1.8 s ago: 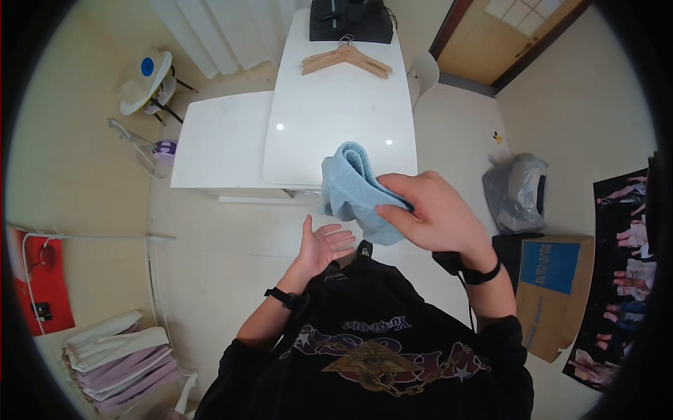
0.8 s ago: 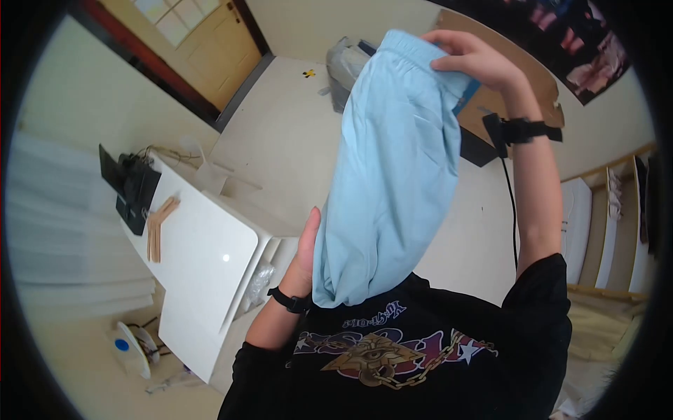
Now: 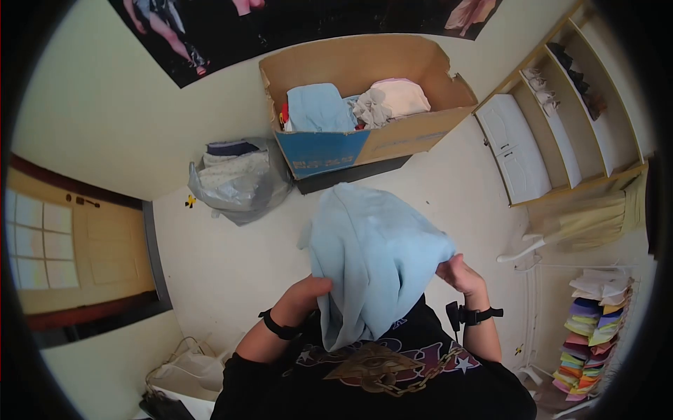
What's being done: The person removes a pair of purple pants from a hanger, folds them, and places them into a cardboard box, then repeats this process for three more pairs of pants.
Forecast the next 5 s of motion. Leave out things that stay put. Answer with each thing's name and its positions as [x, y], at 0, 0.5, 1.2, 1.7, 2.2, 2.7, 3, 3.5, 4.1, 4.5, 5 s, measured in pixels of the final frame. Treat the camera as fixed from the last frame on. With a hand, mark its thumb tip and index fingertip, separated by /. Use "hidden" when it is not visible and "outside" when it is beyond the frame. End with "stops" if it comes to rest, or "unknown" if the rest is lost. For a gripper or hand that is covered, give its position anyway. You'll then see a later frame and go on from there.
light blue pants: [373, 257] [359, 51] [321, 45] [311, 10] [312, 39] [318, 101] [317, 94] [316, 114] hidden hidden hidden
left hand: [328, 285]/[351, 264] [336, 67]/[343, 65] [303, 53]/[304, 48] [289, 28]/[292, 25] [291, 45]/[295, 47] [312, 112]/[305, 122] [318, 110]/[313, 85] [306, 119]/[305, 104] [296, 241]/[282, 243] [429, 372]/[426, 371] [470, 411]/[470, 409]
right hand: [448, 255]/[418, 258] [386, 65]/[379, 38] [340, 45]/[342, 35] [336, 11]/outside [331, 35]/[329, 30] [335, 108]/[343, 108] [330, 111]/[323, 81] [326, 125]/[312, 100] [258, 170]/[250, 167] [369, 391]/[365, 393] outside

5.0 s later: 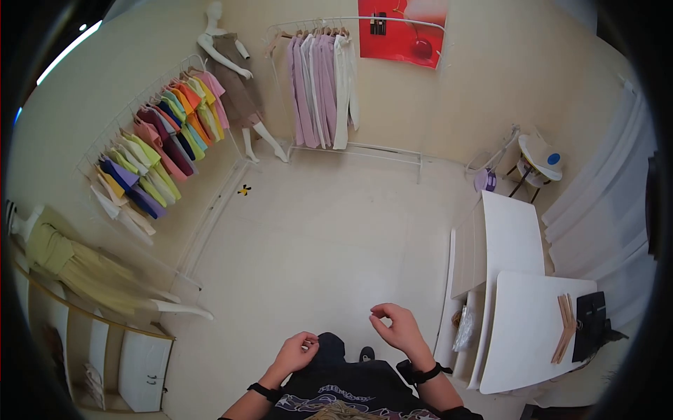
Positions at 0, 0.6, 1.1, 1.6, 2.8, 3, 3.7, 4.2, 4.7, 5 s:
white pants: [347, 89] [347, 89] [347, 89] [364, 89] [357, 162] [351, 178] [312, 263] [326, 322] [387, 361] [421, 368]
wooden hanger: hidden [343, 32] [343, 32] [343, 32] [347, 77] [337, 89] [322, 176] [314, 327] outside [511, 416]
left hand: [317, 345]/[316, 339] [298, 177]/[298, 177] [298, 128]/[297, 130] [296, 99]/[296, 101] [344, 87]/[357, 78] [352, 91]/[364, 82] [354, 193]/[355, 198] [409, 281]/[409, 285] [447, 347]/[450, 355] [487, 355]/[490, 358]
right hand: [373, 318]/[375, 312] [329, 159]/[333, 160] [328, 112]/[331, 112] [334, 41]/[341, 37] [335, 91]/[340, 92] [322, 109]/[326, 111] [308, 206]/[305, 214] [300, 324]/[296, 327] outside outside

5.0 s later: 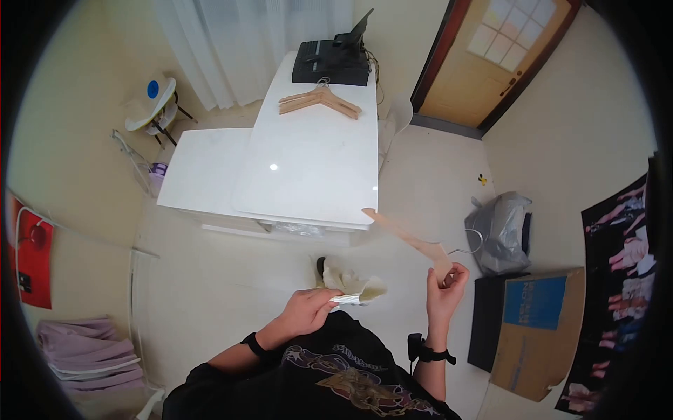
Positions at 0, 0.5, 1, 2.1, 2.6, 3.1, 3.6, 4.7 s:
white pants: [350, 285] [335, 187] [340, 154] [344, 170] [326, 179] [344, 189] [310, 121] [334, 154]
wooden hanger: [439, 256] [390, 127] [330, 91] [320, 94] stops
left hand: [334, 301]/[340, 295] [334, 197]/[335, 194] [345, 160]/[345, 165] [342, 146]/[342, 151] [255, 198]/[253, 193] [275, 199]/[271, 192] [252, 86]/[253, 84] [326, 161]/[329, 148]
right hand: [433, 271]/[451, 264] [403, 148]/[411, 134] [337, 98]/[338, 90] [361, 174]/[348, 170] [380, 143]/[372, 136] [402, 169]/[399, 160] [363, 86]/[361, 81] [343, 147]/[344, 143]

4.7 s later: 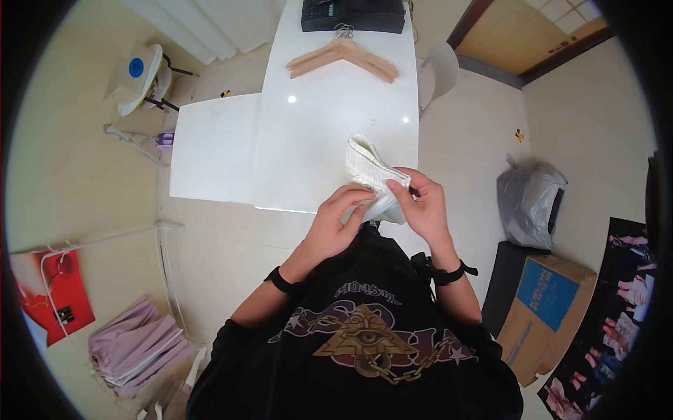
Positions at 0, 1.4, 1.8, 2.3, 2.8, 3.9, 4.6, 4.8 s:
white pants: [375, 184] [495, 124] [369, 205] [347, 201] [335, 169] [439, 228] [546, 333] [567, 333]

